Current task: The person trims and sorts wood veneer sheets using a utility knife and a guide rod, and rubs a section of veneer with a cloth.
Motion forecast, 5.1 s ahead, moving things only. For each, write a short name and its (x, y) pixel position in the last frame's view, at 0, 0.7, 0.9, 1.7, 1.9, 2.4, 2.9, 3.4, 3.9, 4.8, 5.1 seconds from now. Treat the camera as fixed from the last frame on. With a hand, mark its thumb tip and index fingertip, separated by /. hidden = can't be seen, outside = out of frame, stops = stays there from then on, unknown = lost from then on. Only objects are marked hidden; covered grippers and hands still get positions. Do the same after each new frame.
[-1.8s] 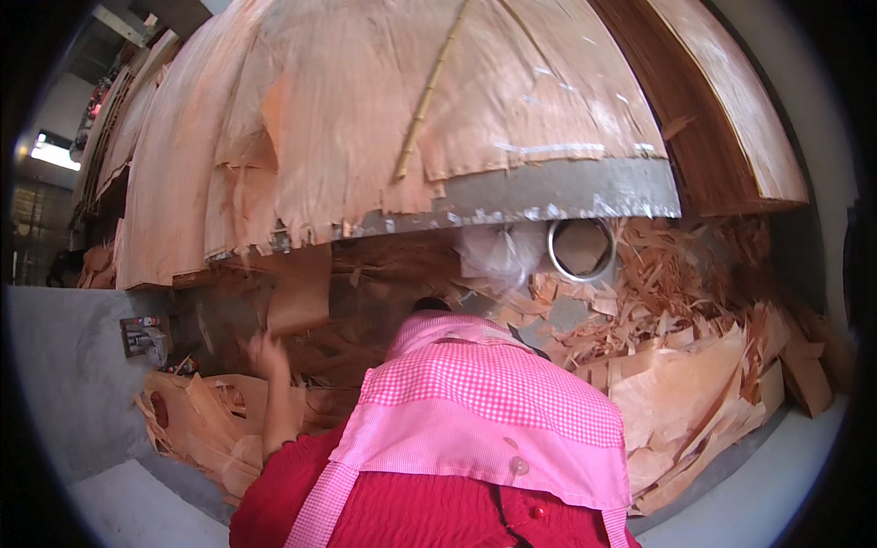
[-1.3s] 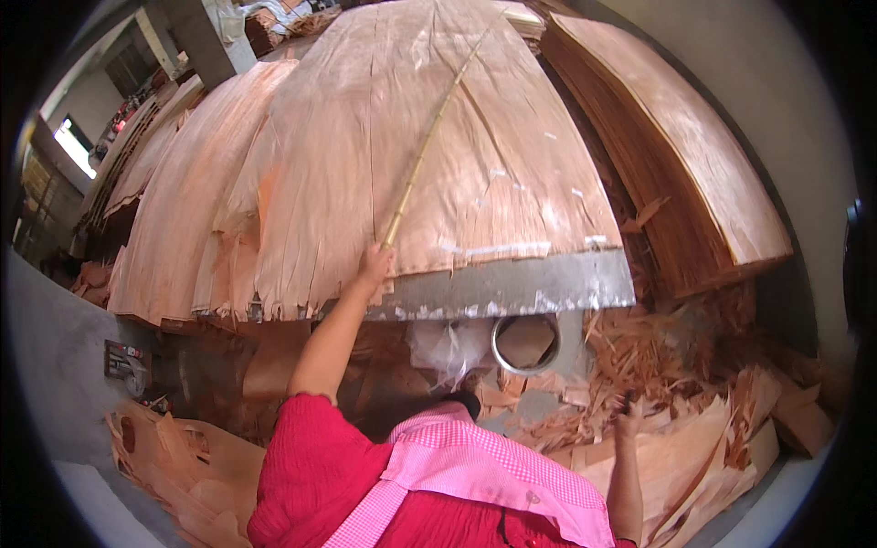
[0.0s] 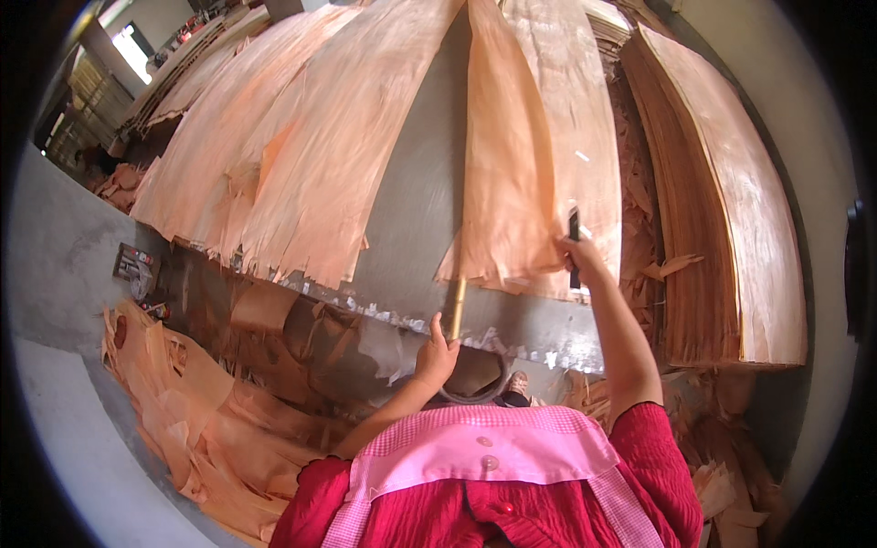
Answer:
bamboo rod: (456, 301) (446, 278) (492, 266) (756, 379) (781, 391) (804, 376) hidden hidden hidden (787, 371) (787, 371)
black utility knife: (574, 247) (541, 259) (518, 232) (769, 340) (793, 353) (812, 346) (822, 349) (811, 357) (793, 355) (800, 356) (793, 358)
wide taped veneer sheet: (528, 151) (534, 137) (550, 140) (678, 199) (701, 217) (740, 232) (776, 260) (764, 262) (759, 256) (757, 288) (754, 300)
left hand: (458, 342)/(435, 316) (455, 277)/(452, 268) (509, 274)/(477, 242) (603, 350)/(589, 346) (616, 351)/(622, 365) (660, 297)/(658, 298) (758, 331)/(753, 321) (724, 340)/(716, 340) (725, 344)/(716, 345) (715, 338)/(709, 338) (728, 358)/(723, 354)
right hand: (557, 239)/(562, 249) (539, 271)/(545, 257) (515, 244)/(515, 258) (765, 333)/(763, 337) (789, 349)/(786, 357) (808, 346)/(806, 350) (818, 349)/(817, 349) (809, 360)/(809, 356) (792, 354)/(793, 351) (797, 355)/(798, 352) (789, 356)/(790, 356)

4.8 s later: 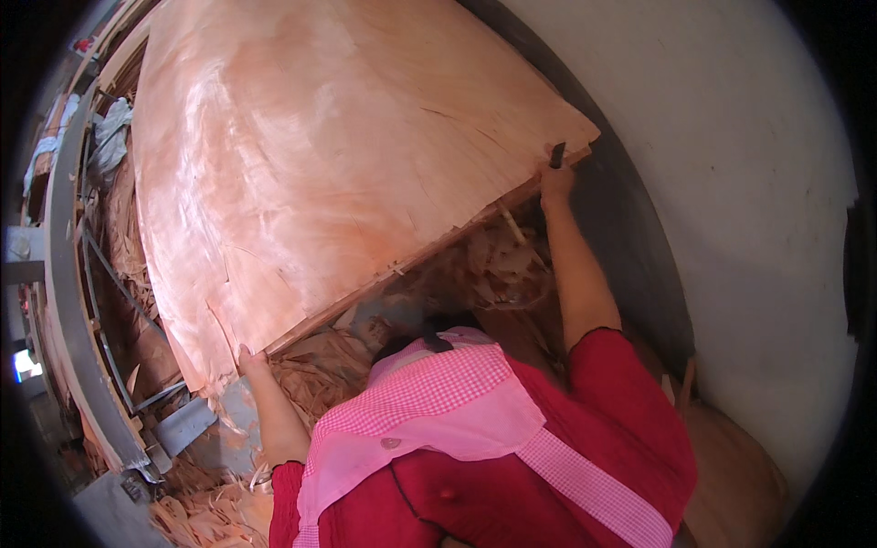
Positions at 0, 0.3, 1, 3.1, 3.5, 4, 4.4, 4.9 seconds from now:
bamboo rod: (513, 226) (513, 226) (513, 226) (579, 196) (624, 180) (610, 171) (310, 135) (285, 162)
black utility knife: (556, 156) (560, 157) (559, 169) (611, 256) (656, 248) (621, 187) (490, 261) (503, 282)
wide taped veneer sheet: (329, 151) (331, 175) (338, 190) (277, 136) stops
left hand: (238, 342)/(244, 337) (267, 352)/(265, 345) (263, 342)/(269, 339) (371, 289)/(359, 257) (369, 287)/(362, 256) (372, 289)/(361, 254) (371, 290)/(360, 254) (339, 280)/(318, 256)
right hand: (537, 162)/(543, 152) (538, 164)/(548, 158) (548, 165)/(552, 167) (599, 254)/(609, 248) (650, 247)/(657, 244) (608, 188)/(617, 179) (476, 268)/(480, 260) (490, 288)/(489, 277)

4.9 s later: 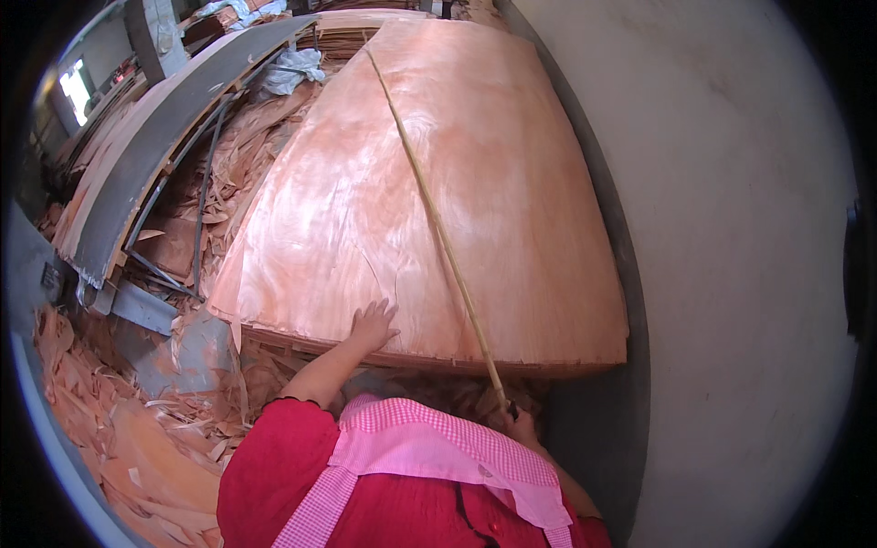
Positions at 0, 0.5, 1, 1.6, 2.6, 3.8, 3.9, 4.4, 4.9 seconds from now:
bamboo rod: (438, 226) (440, 234) (393, 255) (407, 251) stops
black utility knife: (513, 411) (493, 385) (452, 395) (402, 317) (370, 295) (354, 294) (358, 293) (357, 287) (370, 294)
wide taped veneer sheet: (425, 205) (425, 205) (388, 249) (374, 262) stops
small pointed veneer sliver: hidden hidden hidden hidden (343, 310) (335, 291) (336, 297) (334, 303) (348, 298)
left hand: (397, 332)/(395, 304) (325, 341)/(312, 317) (261, 331)/(248, 329) (262, 319)/(264, 319) (339, 300)/(341, 304) (337, 275)/(340, 278) (339, 280)/(340, 283) (340, 290)/(340, 291) (266, 245)/(265, 232)
right hand: (502, 410)/(504, 403) (478, 380)/(477, 392) (436, 390)/(435, 388) (380, 321)/(386, 319) (352, 297)/(354, 302) (337, 292)/(336, 297) (342, 292)/(342, 297) (344, 289)/(345, 297) (355, 289)/(354, 295)

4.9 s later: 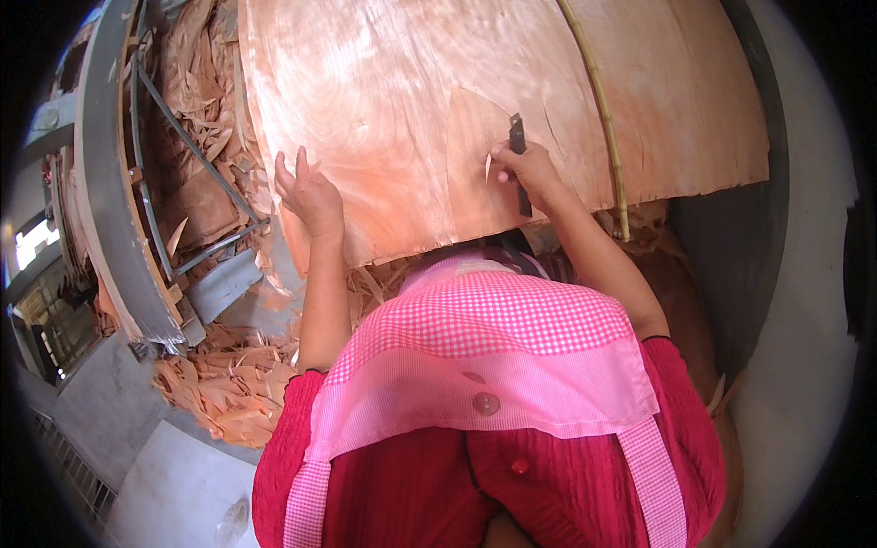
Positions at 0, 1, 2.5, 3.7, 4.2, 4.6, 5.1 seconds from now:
bamboo rod: (603, 110) (603, 110) (603, 110) (110, 211) (110, 309) (118, 350) (122, 361)
black utility knife: (518, 148) (502, 106) (651, 194) (254, 243) (171, 310) (170, 354) (144, 310)
small pointed veneer sliver: (488, 166) (476, 106) hidden hidden hidden hidden hidden
left hand: (321, 160)/(307, 144) (465, 123)/(468, 102) (325, 199)/(315, 179) (306, 394)/(307, 394) (263, 400)/(262, 396) (179, 374)/(175, 367) (156, 364)/(160, 361)
right hand: (493, 150)/(493, 157) (481, 107)/(479, 114) (635, 200)/(652, 197) (248, 241)/(257, 250) (168, 308)/(169, 309) (162, 352)/(165, 351) (144, 315)/(144, 306)

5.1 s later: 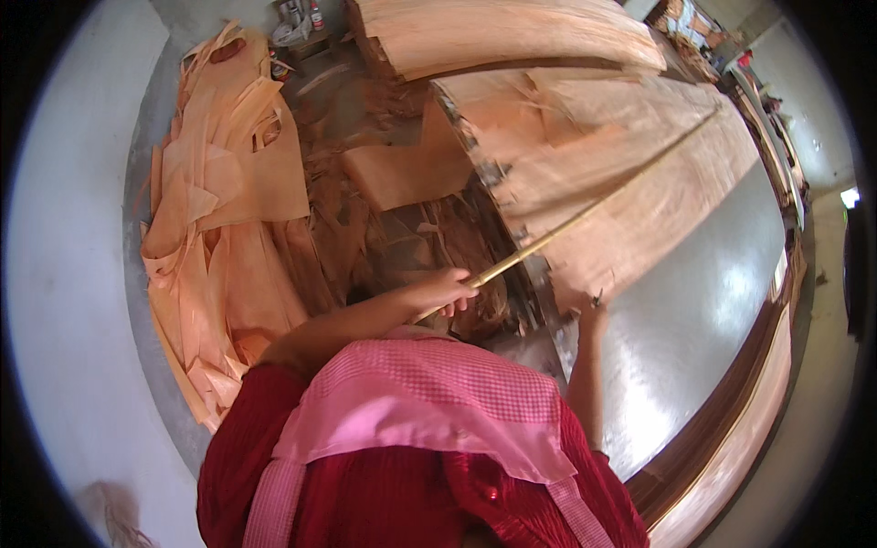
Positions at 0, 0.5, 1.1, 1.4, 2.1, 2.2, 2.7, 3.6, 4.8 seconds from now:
bamboo rod: (582, 215) (590, 150) (606, 162) hidden hidden hidden (481, 234) (472, 212) (505, 389)
black utility knife: (596, 301) (609, 339) (611, 187) (508, 115) (598, 311) (594, 308) (545, 241) (498, 260) (588, 233)
ragged split veneer sheet: (630, 185) (623, 201) (610, 160) (610, 141) (602, 145) (600, 152) (567, 162) (585, 154) (613, 168)
left hand: (478, 292)/(472, 292) (476, 155)/(473, 159) (473, 174)/(488, 172) (471, 197)/(479, 210) (478, 179)/(483, 185) (476, 170)/(493, 168) (469, 152)/(494, 148) (475, 153)/(498, 149) (533, 103)/(523, 107)
right hand: (587, 295)/(596, 297) (597, 329)/(598, 334) (595, 177)/(608, 177) (507, 118)/(520, 115) (588, 301)/(597, 309) (582, 300)/(589, 309) (541, 228)/(538, 239) (486, 273)/(491, 266) (572, 217)/(570, 227)

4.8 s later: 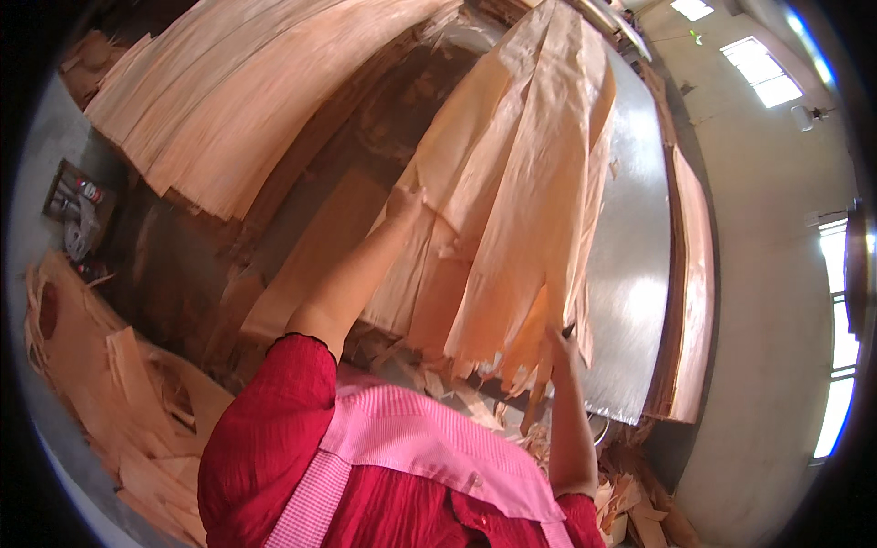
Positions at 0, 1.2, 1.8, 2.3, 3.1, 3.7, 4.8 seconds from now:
bamboo rod: (533, 408) (533, 408) (533, 408) (533, 408) (533, 408) (533, 408) (594, 271)
black utility knife: (569, 333) (609, 434) (588, 452) (600, 417) (614, 358) (653, 347) (584, 369)
ragged split veneer sheet: (528, 205) (585, 244) (571, 237) (577, 213) (582, 221) (590, 238) (589, 236)
left hand: (423, 193)/(415, 203) (515, 310)/(502, 286) (495, 338)/(485, 321) (518, 292)/(512, 272) (546, 240)/(548, 228) (536, 218)/(526, 215) (550, 191)/(547, 186)
right hand: (550, 327)/(548, 329) (594, 428)/(596, 425) (576, 448)/(580, 443) (577, 427)/(580, 423) (612, 356)/(616, 351) (645, 342)/(643, 351) (577, 368)/(586, 364)

